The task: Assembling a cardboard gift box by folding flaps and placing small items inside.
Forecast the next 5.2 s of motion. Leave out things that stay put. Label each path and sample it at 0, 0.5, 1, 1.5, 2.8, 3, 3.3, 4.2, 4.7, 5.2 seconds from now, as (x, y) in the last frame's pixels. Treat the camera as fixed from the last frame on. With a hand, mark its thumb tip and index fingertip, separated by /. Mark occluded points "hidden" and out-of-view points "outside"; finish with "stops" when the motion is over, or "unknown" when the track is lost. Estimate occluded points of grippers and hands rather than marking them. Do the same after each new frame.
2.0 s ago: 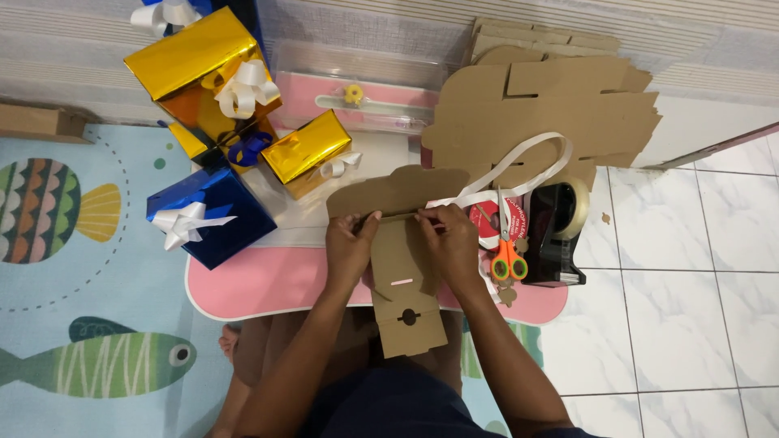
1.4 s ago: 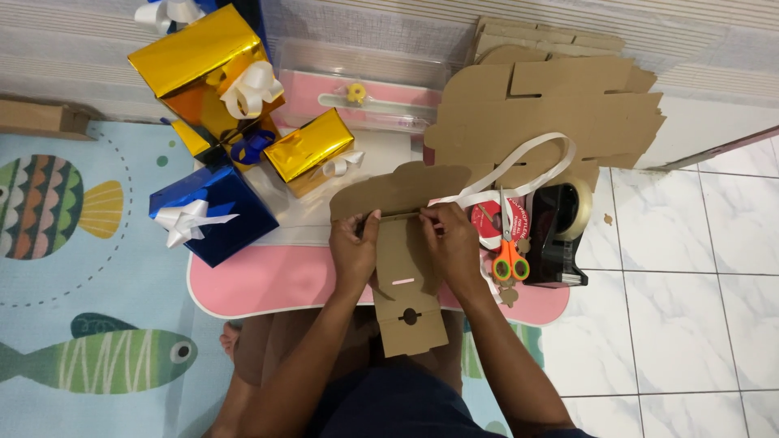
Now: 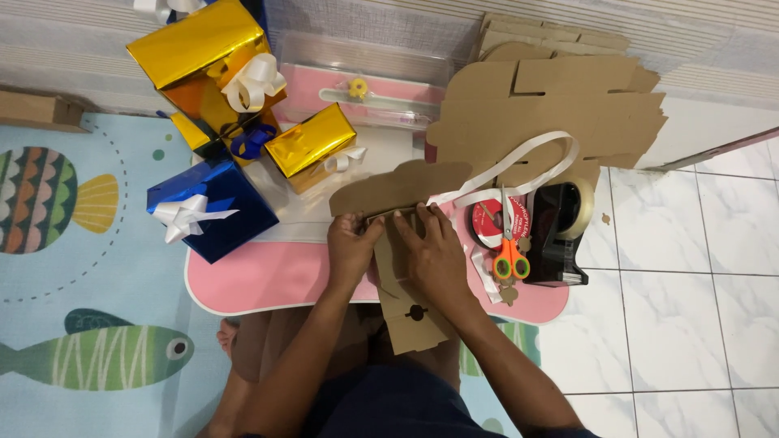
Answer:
yellow trinket in clear wrapper: (358, 88) (358, 88) (358, 88) (358, 88) (358, 88) (358, 88) (358, 88) (364, 93) (436, 90) (386, 237)
right hand: (414, 245)/(391, 216) (413, 251)/(393, 217) (411, 253)/(394, 217) (417, 263)/(403, 214) (407, 101)/(397, 91) (412, 116)/(399, 103) (406, 94)/(400, 85) (373, 92)/(358, 77) (446, 110)/(447, 86) (392, 244)/(392, 241)

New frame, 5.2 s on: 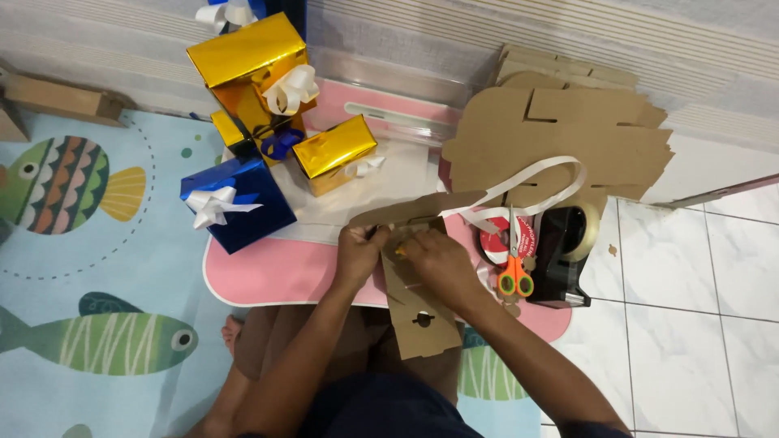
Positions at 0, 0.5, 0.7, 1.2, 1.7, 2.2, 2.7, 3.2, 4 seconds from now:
pink trinket in long clear wrapper: (420, 131) (420, 131) (420, 131) (420, 131) (420, 131) (410, 130) (516, 157) (480, 312) (472, 315)
left hand: (389, 230)/(394, 226) (387, 235)/(390, 227) (385, 236)/(390, 228) (386, 233)/(392, 228) (387, 232)/(392, 228) (390, 232)/(393, 227) (389, 239)/(395, 242) (395, 238)/(394, 251) (394, 233)/(394, 236)
right hand: (407, 255)/(408, 252) (409, 281)/(394, 255) (408, 276)/(396, 254) (407, 279)/(395, 260) (423, 124)/(416, 118) (406, 135)/(411, 129) (493, 186)/(511, 140) (477, 319)/(482, 286) (458, 329)/(459, 301)

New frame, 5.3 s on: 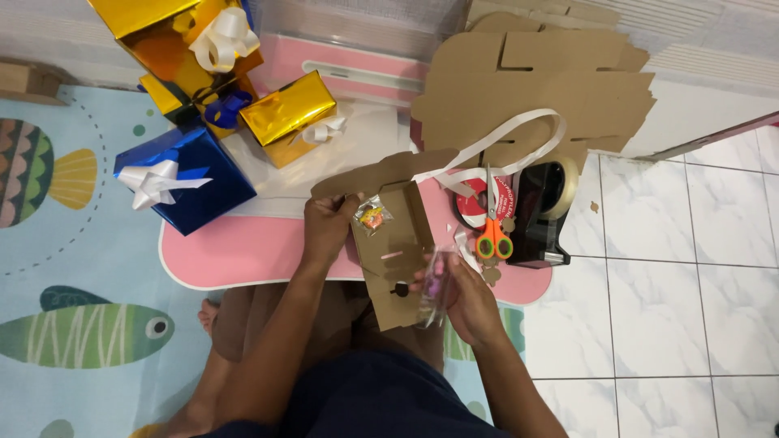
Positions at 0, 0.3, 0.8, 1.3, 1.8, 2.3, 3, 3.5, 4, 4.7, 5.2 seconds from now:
pink trinket in long clear wrapper: (436, 286) (432, 288) (421, 283) (426, 298) (435, 274) (442, 268) (406, 284) (418, 282) (430, 282) (424, 281) (419, 279)
right hand: (454, 258)/(429, 254) (436, 264)/(425, 264) (444, 255)/(434, 261) (434, 261)/(448, 243) (471, 246)/(457, 232) (454, 260)/(443, 244) (401, 330)/(398, 263) (404, 304)/(401, 268) (406, 301)/(406, 280) (408, 303)/(407, 271) (409, 303)/(406, 279)

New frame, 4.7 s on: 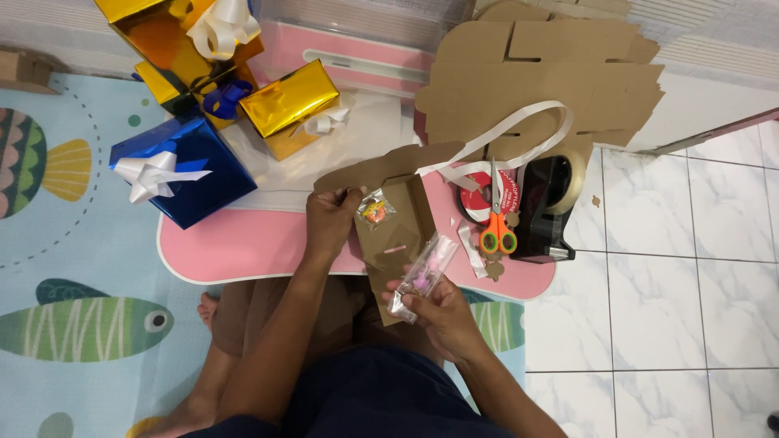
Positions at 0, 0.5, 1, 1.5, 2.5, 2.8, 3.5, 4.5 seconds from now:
pink trinket in long clear wrapper: (422, 279) (418, 276) (428, 291) (416, 321) (424, 226) (403, 221) (396, 205) (400, 211)
right hand: (407, 300)/(406, 269) (408, 301)/(405, 277) (408, 301)/(403, 287) (409, 302)/(400, 292) (430, 224)/(424, 202) (406, 209)/(400, 187) (399, 202)/(397, 195) (404, 212)/(400, 196)

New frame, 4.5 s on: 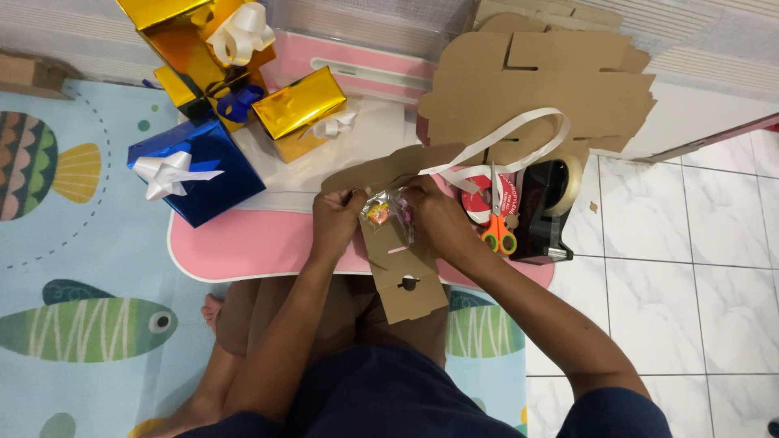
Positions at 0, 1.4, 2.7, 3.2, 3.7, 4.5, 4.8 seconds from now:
pink trinket in long clear wrapper: (405, 214) (422, 229) (411, 226) (410, 200) stops
right hand: (409, 215)/(405, 199) (427, 218)/(415, 210) (428, 223)/(410, 210) (417, 213)/(412, 200) (412, 216)/(411, 199) (400, 213)/(403, 203) (407, 215)/(433, 178)

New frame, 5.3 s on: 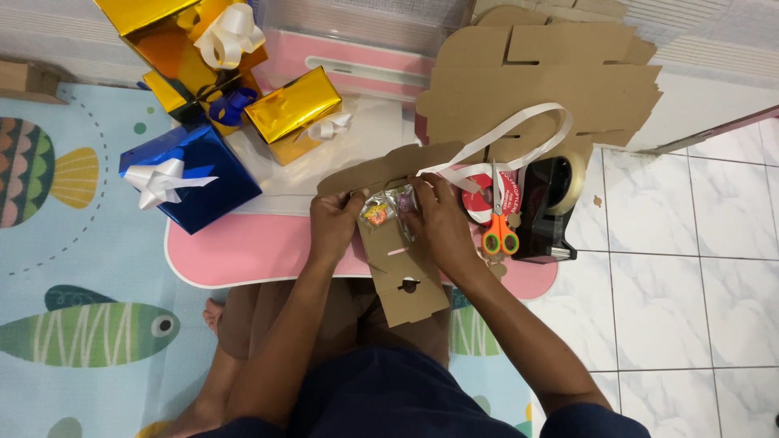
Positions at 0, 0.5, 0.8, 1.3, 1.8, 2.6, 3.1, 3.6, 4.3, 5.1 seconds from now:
pink trinket in long clear wrapper: (405, 209) (408, 226) (411, 236) stops
left hand: (368, 194)/(368, 205) (367, 195)/(367, 204) (366, 194)/(366, 194) (365, 192)/(345, 172) (367, 191)/(326, 176) (360, 196)/(335, 187) (366, 198)/(357, 181) (373, 209)/(357, 176) (370, 213)/(360, 174) (379, 232)/(376, 199)
right hand: (402, 219)/(411, 180) (409, 201)/(408, 182) (419, 189)/(435, 180) (424, 186)/(459, 155) (428, 185)/(449, 178) (418, 199)/(430, 196) (421, 201)/(429, 202) (427, 199)/(440, 183) (423, 206)/(436, 167) (440, 215)/(433, 187)

